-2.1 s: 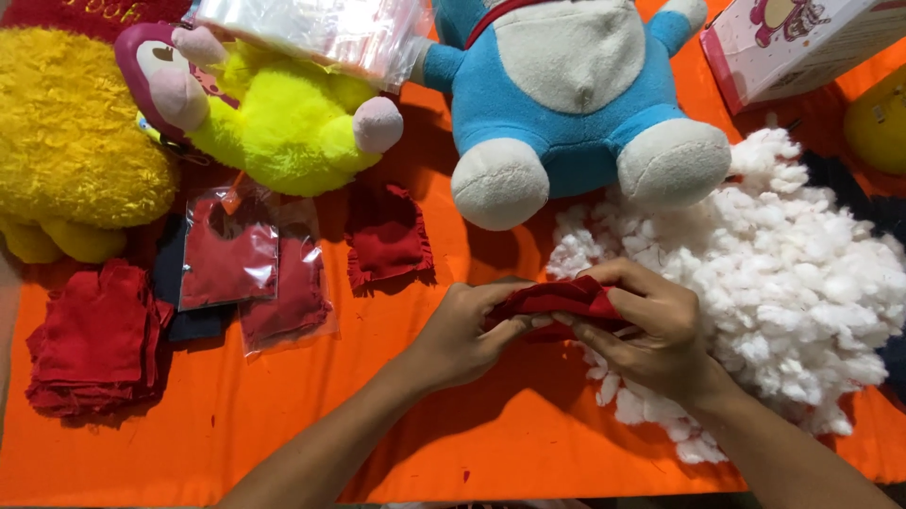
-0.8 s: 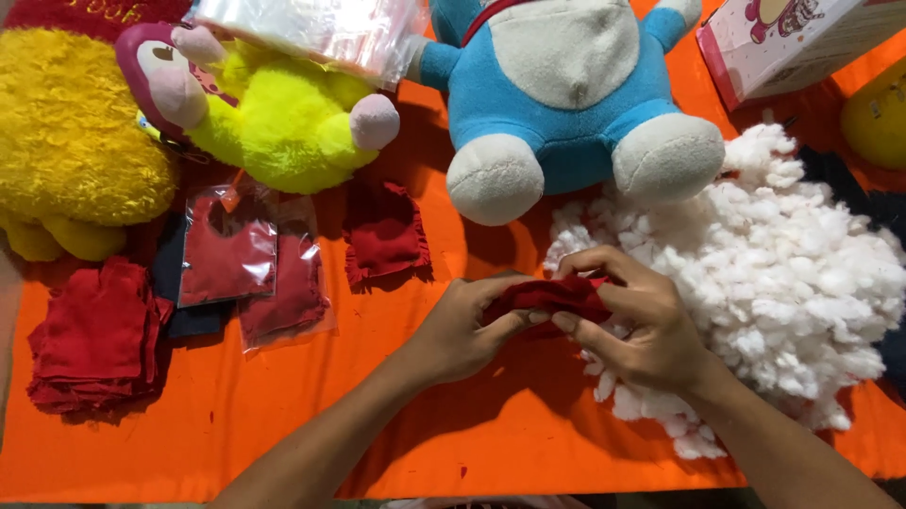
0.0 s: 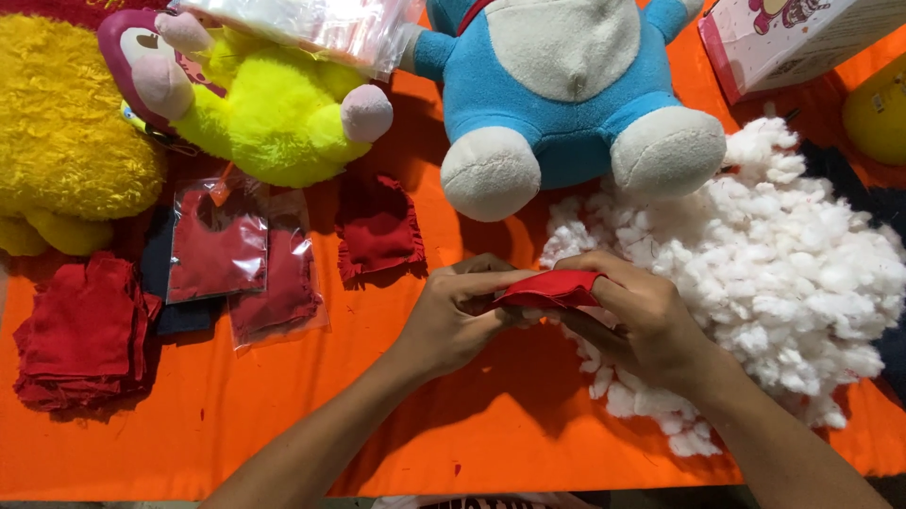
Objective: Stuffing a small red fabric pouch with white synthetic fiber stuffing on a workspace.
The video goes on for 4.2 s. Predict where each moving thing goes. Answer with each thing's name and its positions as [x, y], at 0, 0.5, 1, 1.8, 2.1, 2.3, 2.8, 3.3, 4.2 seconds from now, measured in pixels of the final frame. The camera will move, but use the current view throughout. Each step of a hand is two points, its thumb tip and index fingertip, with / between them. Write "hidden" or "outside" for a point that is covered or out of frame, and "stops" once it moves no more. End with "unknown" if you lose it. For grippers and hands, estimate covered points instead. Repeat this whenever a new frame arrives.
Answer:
left hand: [536, 307]/[542, 268] [530, 302]/[539, 265] [538, 306]/[547, 274] [525, 304]/[545, 273] [522, 307]/[545, 278] [525, 310]/[549, 280] [531, 317]/[551, 290] [534, 309]/[538, 304] [536, 309]/[535, 306]
right hand: [553, 308]/[560, 298] [557, 308]/[562, 296] [557, 314]/[578, 314] [554, 312]/[569, 309] [557, 305]/[572, 305] [556, 311]/[568, 309] [553, 318]/[571, 311] [559, 299]/[551, 272] [575, 298]/[560, 273]

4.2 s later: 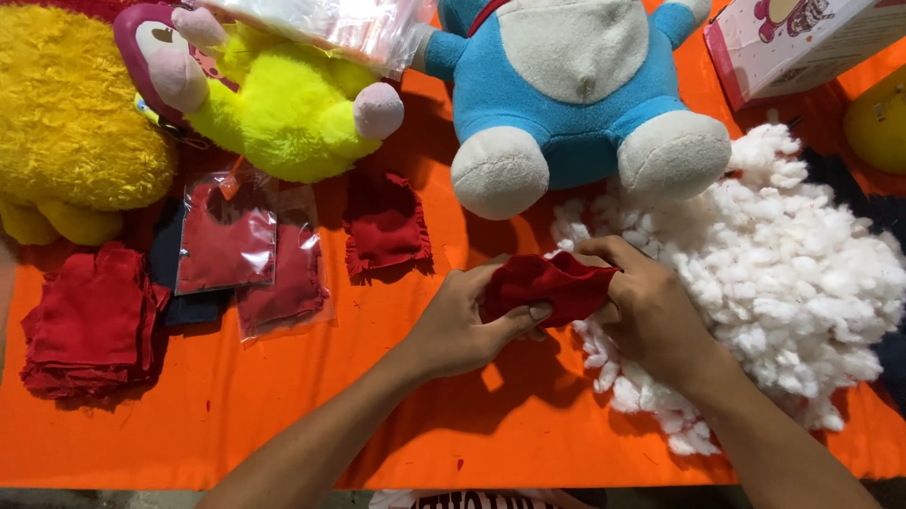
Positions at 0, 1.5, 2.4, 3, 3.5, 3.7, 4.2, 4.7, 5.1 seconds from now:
left hand: [544, 306]/[544, 302] [544, 305]/[541, 306] [549, 312]/[556, 283] [548, 317]/[555, 287] [547, 317]/[555, 286] [549, 317]/[555, 287] [544, 312]/[544, 311] [550, 320]/[555, 285] [547, 318]/[552, 288]
right hand: [581, 297]/[567, 272] [577, 302]/[568, 287] [618, 254]/[616, 235] [616, 258]/[613, 245] [618, 252]/[624, 241] [630, 242]/[633, 236] [629, 224]/[629, 224] [632, 251]/[632, 235] [632, 258]/[627, 242]

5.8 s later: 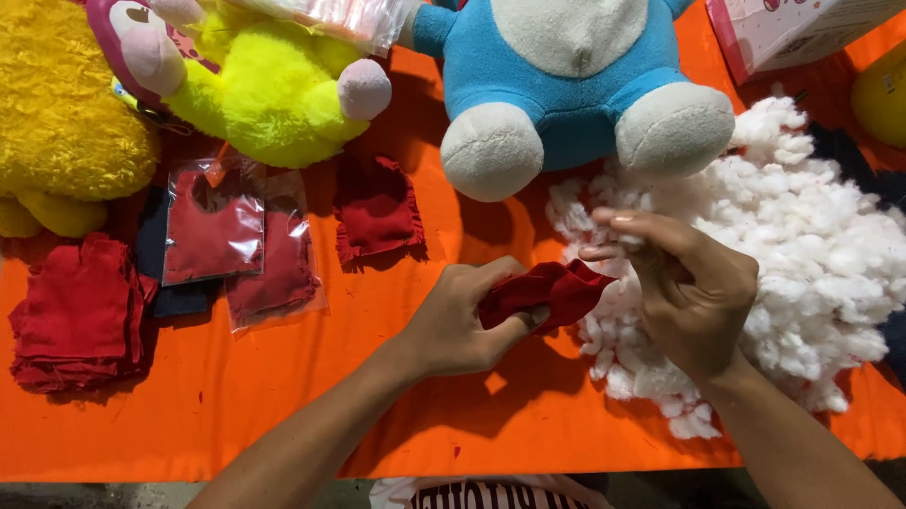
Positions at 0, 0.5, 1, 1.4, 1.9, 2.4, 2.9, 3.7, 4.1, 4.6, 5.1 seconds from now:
small tuft of white stuffing: [606, 236] [610, 258] [572, 257] hidden hidden hidden hidden hidden hidden hidden hidden
left hand: [542, 314]/[529, 307] [540, 308]/[543, 284] [541, 309]/[550, 267] [536, 305]/[552, 271] [540, 303]/[551, 267] [542, 310]/[555, 277] [520, 301]/[547, 275] [541, 306]/[548, 281] [536, 303]/[547, 275] [539, 311]/[550, 273] [528, 314]/[549, 278]
right hand: [622, 241]/[621, 222] [629, 250]/[613, 222] [582, 277]/[582, 255] [572, 303]/[561, 295] [562, 300]/[564, 279] [560, 314]/[567, 299] [611, 303]/[572, 278] [587, 274]/[572, 212] [585, 281]/[575, 272] [562, 303]/[568, 263] [556, 317]/[535, 289]

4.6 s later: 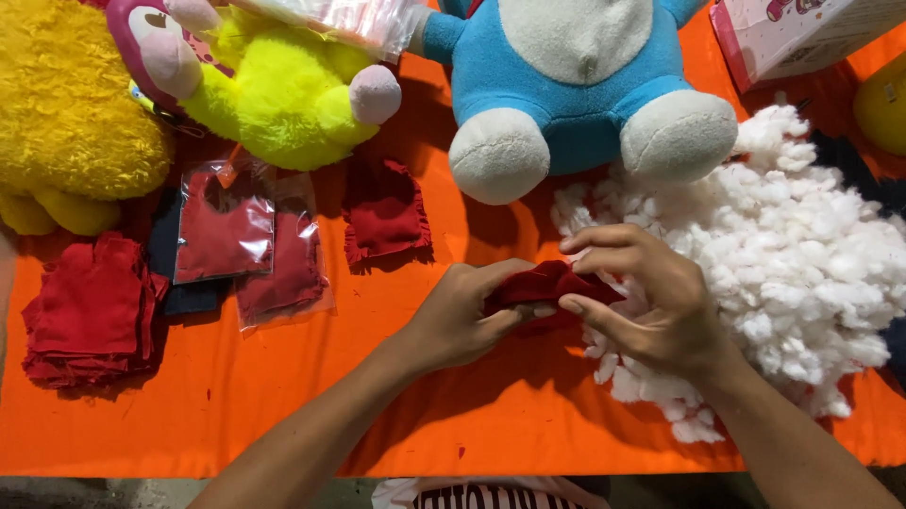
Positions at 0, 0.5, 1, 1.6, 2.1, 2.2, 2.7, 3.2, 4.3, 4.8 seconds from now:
left hand: [544, 310]/[555, 274] [532, 314]/[554, 279] [532, 309]/[554, 284] [538, 308]/[551, 275] [532, 306]/[551, 279] [528, 309]/[548, 279] [530, 309]/[552, 277] [532, 309]/[550, 284] [526, 296]/[539, 276] [520, 306]/[548, 271]
right hand: [566, 303]/[573, 263] [560, 316]/[540, 289] [543, 326]/[544, 292] [571, 303]/[576, 284] [559, 323]/[549, 289] [566, 313]/[569, 296] [552, 331]/[534, 298] [564, 326]/[569, 313] [556, 300]/[569, 287] [554, 308]/[599, 316]

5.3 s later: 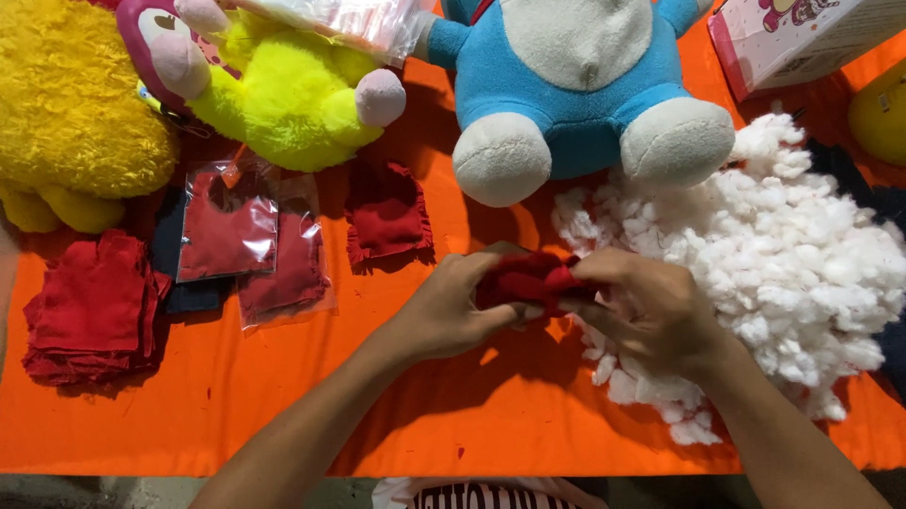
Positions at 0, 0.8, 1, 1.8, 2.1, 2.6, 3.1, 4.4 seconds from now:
small tuft of white stuffing: hidden hidden hidden hidden hidden [604, 237] [595, 264] hidden
left hand: [531, 308]/[543, 277] [534, 295]/[528, 264] [530, 295]/[528, 264] [528, 295]/[526, 268] [525, 297]/[525, 270] [533, 299]/[533, 274] [532, 300]/[537, 273] [537, 306]/[547, 279]
right hand: [563, 304]/[561, 276] [587, 276]/[568, 246] [586, 279]/[567, 260] [582, 275]/[565, 256] [604, 251]/[599, 241] [620, 243]/[609, 236] [599, 260]/[591, 254] [565, 309]/[557, 285]

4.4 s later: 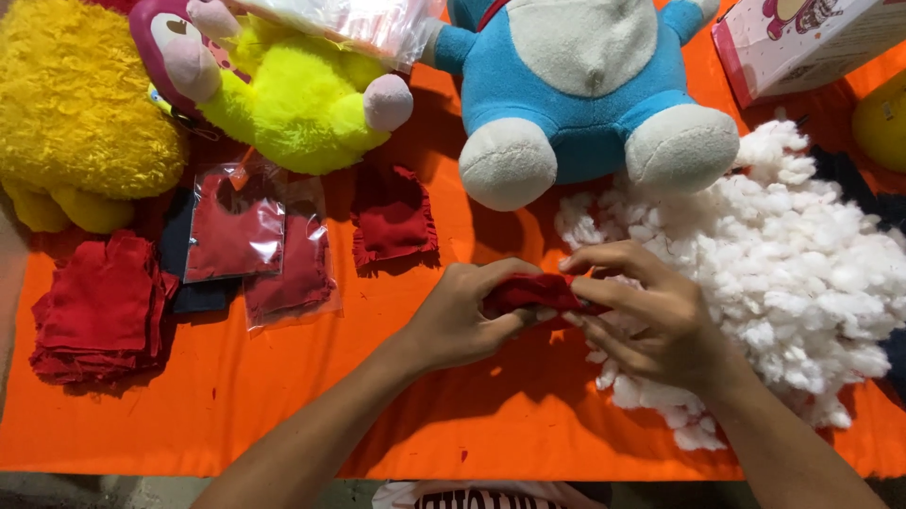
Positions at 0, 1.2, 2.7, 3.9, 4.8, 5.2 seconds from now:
small red fabric pouch: [539, 294] [545, 308] [547, 296] [557, 298] [559, 301] [550, 287]
left hand: [542, 309]/[553, 283] [545, 316]/[560, 292] [531, 305]/[559, 290] [544, 301]/[566, 287] [552, 305]/[563, 310] [542, 287]/[544, 302]
right hand: [570, 313]/[562, 288] [553, 333]/[575, 334] [568, 311]/[595, 315] [562, 321]/[581, 308] [561, 327]/[545, 311] [615, 281]/[590, 267]

